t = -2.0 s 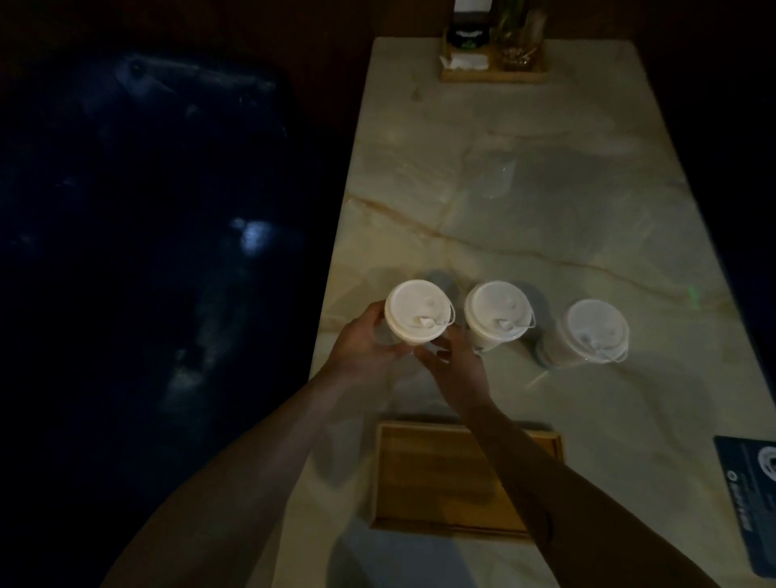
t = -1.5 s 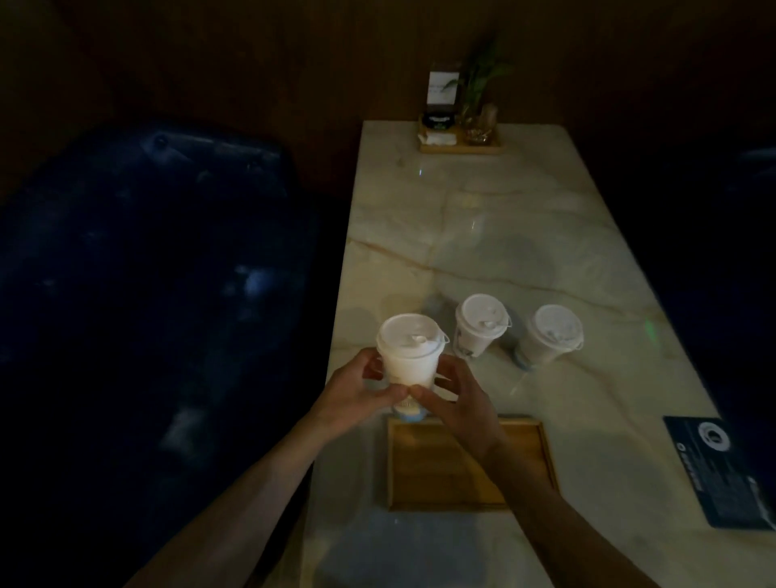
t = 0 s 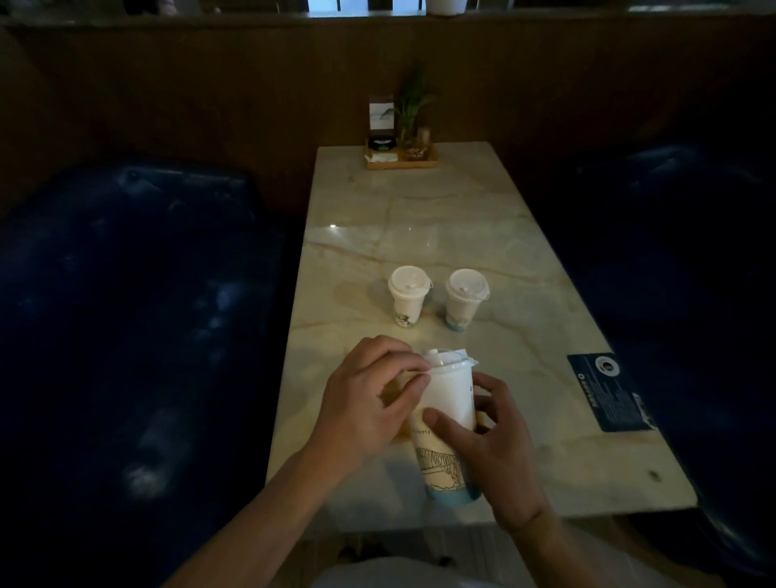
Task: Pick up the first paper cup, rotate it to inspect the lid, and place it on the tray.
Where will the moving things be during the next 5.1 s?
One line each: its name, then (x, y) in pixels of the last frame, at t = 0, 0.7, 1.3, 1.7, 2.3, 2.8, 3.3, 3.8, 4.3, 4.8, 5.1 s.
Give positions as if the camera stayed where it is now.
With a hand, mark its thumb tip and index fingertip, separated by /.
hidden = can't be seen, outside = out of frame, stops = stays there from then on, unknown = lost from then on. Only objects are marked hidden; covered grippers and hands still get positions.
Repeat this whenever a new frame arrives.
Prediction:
white lidded paper cup: (445, 427) (445, 404) (436, 389) (435, 386) (437, 379) (433, 374) (433, 371) (426, 370) (423, 371) (424, 370) (411, 375)
left hand: (425, 376)/(424, 364) (408, 350)/(411, 336) (412, 340)/(410, 332) (413, 340)/(411, 330) (398, 334)/(397, 326) (418, 333)/(415, 328) (409, 327)/(408, 317) (397, 327)/(395, 317) (402, 329)/(402, 316) (391, 324)/(396, 303) (392, 330)/(390, 316)
right hand: (432, 425)/(459, 373) (438, 393)/(435, 366) (425, 383)/(420, 364) (422, 386)/(439, 350) (447, 367)/(422, 361) (405, 386)/(425, 345) (425, 377)/(438, 337) (438, 358)/(418, 342) (407, 382)/(432, 340) (421, 372)/(414, 346) (412, 378)/(410, 351)

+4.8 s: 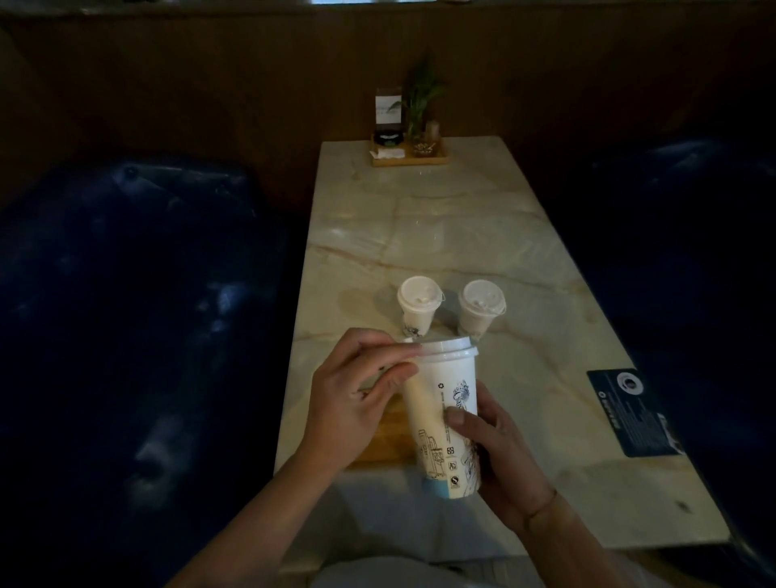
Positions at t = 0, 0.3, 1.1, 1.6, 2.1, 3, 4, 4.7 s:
white lidded paper cup: (444, 417) (429, 421) (443, 427) (445, 429) (435, 441) (423, 442) (366, 445) (365, 407)
left hand: (407, 364)/(413, 341) (407, 370)/(405, 354) (429, 380)/(423, 367) (427, 386)/(428, 349) (411, 366)/(416, 365) (395, 362)/(401, 366) (350, 469)/(350, 420) (361, 438)/(346, 386)
right hand: (440, 420)/(430, 382) (430, 425)/(425, 388) (422, 424)/(432, 376) (425, 435)/(431, 384) (418, 443)/(421, 396) (405, 435)/(410, 397) (362, 471)/(376, 425) (369, 441)/(379, 391)

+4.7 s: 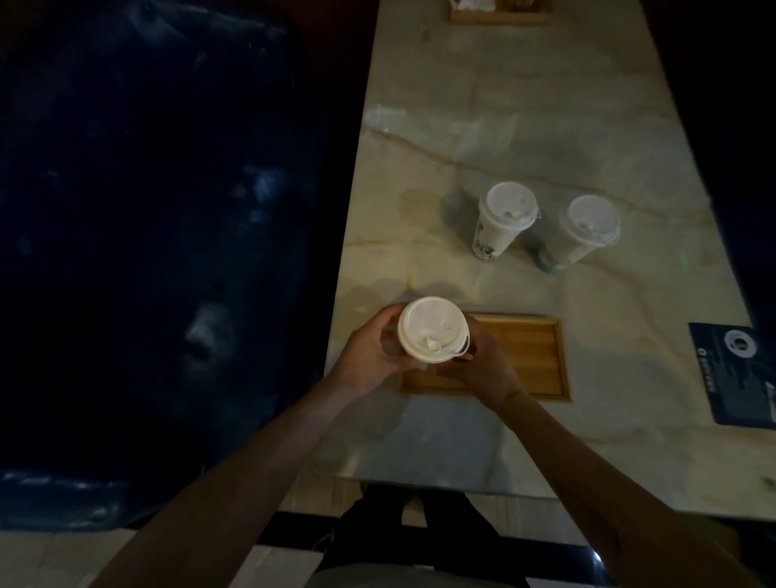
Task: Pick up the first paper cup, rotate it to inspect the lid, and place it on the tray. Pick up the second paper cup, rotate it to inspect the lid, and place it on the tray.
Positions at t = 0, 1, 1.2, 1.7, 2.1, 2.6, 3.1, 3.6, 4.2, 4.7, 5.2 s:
white lidded paper cup: (502, 219) (502, 219) (502, 219) (502, 219) (502, 219) (502, 215) (499, 211) (496, 282) (546, 394) (594, 392) (578, 386)
left hand: (425, 370)/(412, 310) (385, 355)/(389, 329) (372, 329)/(377, 318) (449, 271)/(444, 243) (496, 249)/(479, 205) (496, 242)/(480, 204) (496, 241)/(479, 200) (485, 310)/(471, 253) (533, 333)/(542, 295) (588, 322)/(591, 297) (575, 320)/(569, 304)
right hand: (431, 372)/(447, 318) (465, 377)/(473, 336) (508, 369)/(515, 338) (525, 303)/(535, 280) (499, 262)/(525, 234) (497, 240)/(509, 229) (495, 249)/(515, 222) (491, 290)/(520, 240) (528, 394)/(552, 327) (569, 383)/(601, 316) (544, 372)/(574, 319)

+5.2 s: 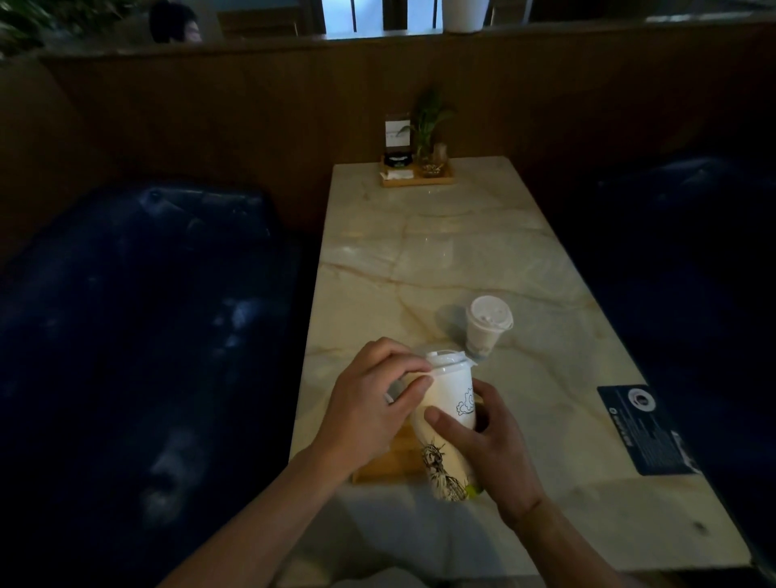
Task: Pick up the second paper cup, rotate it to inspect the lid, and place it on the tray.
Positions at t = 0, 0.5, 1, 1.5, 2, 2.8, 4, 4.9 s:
white lidded paper cup: (446, 424) (446, 416) (441, 408) (435, 402) (441, 401) (436, 393) (433, 390) (429, 402)
left hand: (428, 376)/(427, 366) (426, 368)/(426, 356) (410, 358)/(408, 347) (421, 355)/(418, 345) (409, 349)/(409, 339) (416, 354)/(413, 342) (421, 361)/(416, 353) (411, 358)/(413, 347)
right hand: (424, 419)/(450, 381) (433, 410)/(439, 383) (444, 398)/(446, 364) (415, 403)/(429, 367) (439, 400)/(436, 365) (421, 399)/(437, 356) (414, 410)/(452, 349) (427, 408)/(425, 367)

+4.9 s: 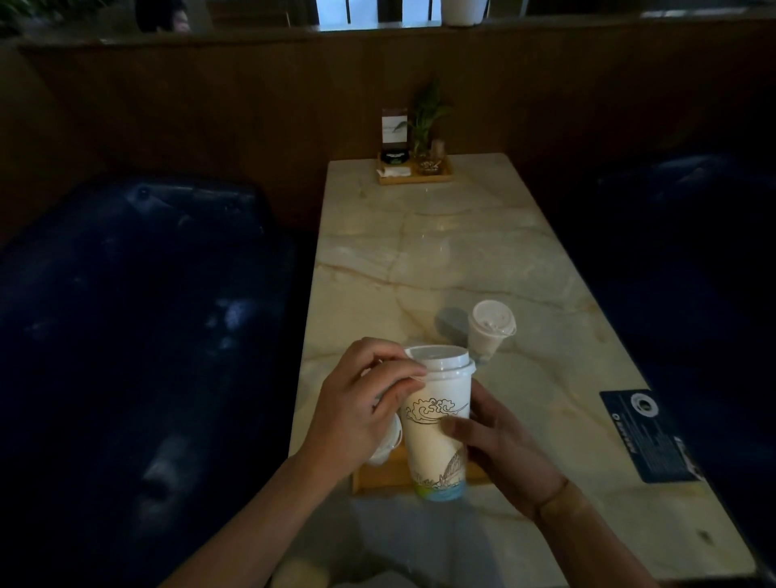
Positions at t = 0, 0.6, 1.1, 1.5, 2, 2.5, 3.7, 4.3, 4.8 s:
white lidded paper cup: (438, 422) (441, 419) (439, 429) (444, 430) (450, 433) (447, 437) (476, 430) (476, 455) (446, 436)
left hand: (419, 377)/(420, 364) (412, 377)/(413, 366) (424, 388)/(419, 376) (427, 389)/(423, 379) (418, 376)/(425, 363) (426, 371)/(429, 366) (457, 421)/(451, 378) (462, 497)/(444, 443) (440, 471)/(418, 436)
right hand: (435, 428)/(431, 382) (433, 433)/(438, 379) (416, 435)/(429, 385) (417, 424)/(437, 386) (428, 436)/(437, 389) (425, 432)/(435, 392) (456, 450)/(463, 401) (469, 503)/(467, 441) (439, 476)/(443, 421)

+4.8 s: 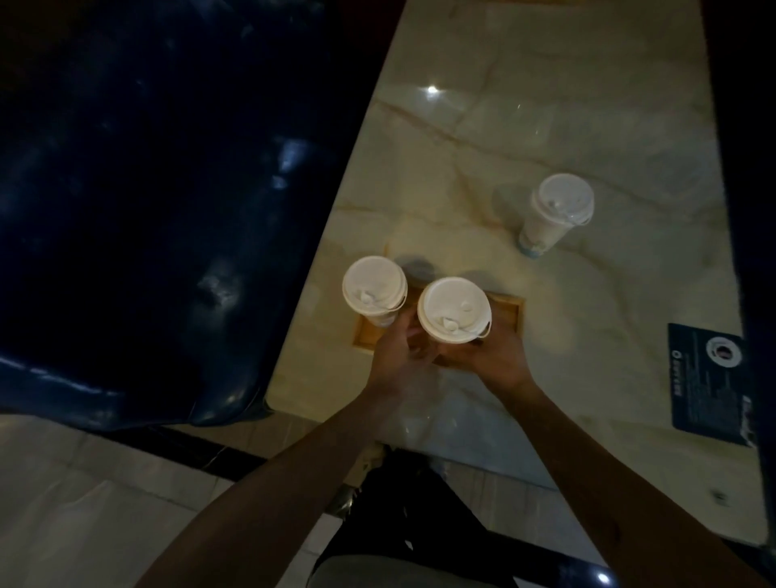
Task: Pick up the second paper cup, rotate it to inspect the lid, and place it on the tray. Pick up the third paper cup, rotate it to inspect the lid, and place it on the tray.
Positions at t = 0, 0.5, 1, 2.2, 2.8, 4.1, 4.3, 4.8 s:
white lidded paper cup: (452, 315) (442, 308) (441, 306) stops
white lidded paper cup: (555, 213) (555, 213) (555, 213) (555, 213) (555, 213) (559, 205) (564, 202) (632, 233)
left hand: (438, 348)/(424, 309) (434, 339)/(421, 305) (430, 338)/(414, 304) (427, 409)/(426, 389) (532, 359)/(519, 355) (549, 227)/(534, 179) (554, 228)/(537, 177) (627, 231)/(607, 179)
right hand: (431, 351)/(455, 300) (428, 336)/(450, 294) (427, 333)/(451, 289) (492, 418)/(500, 390) (620, 367)/(617, 348) (563, 229)/(584, 174) (572, 226)/(591, 169) (643, 233)/(668, 175)

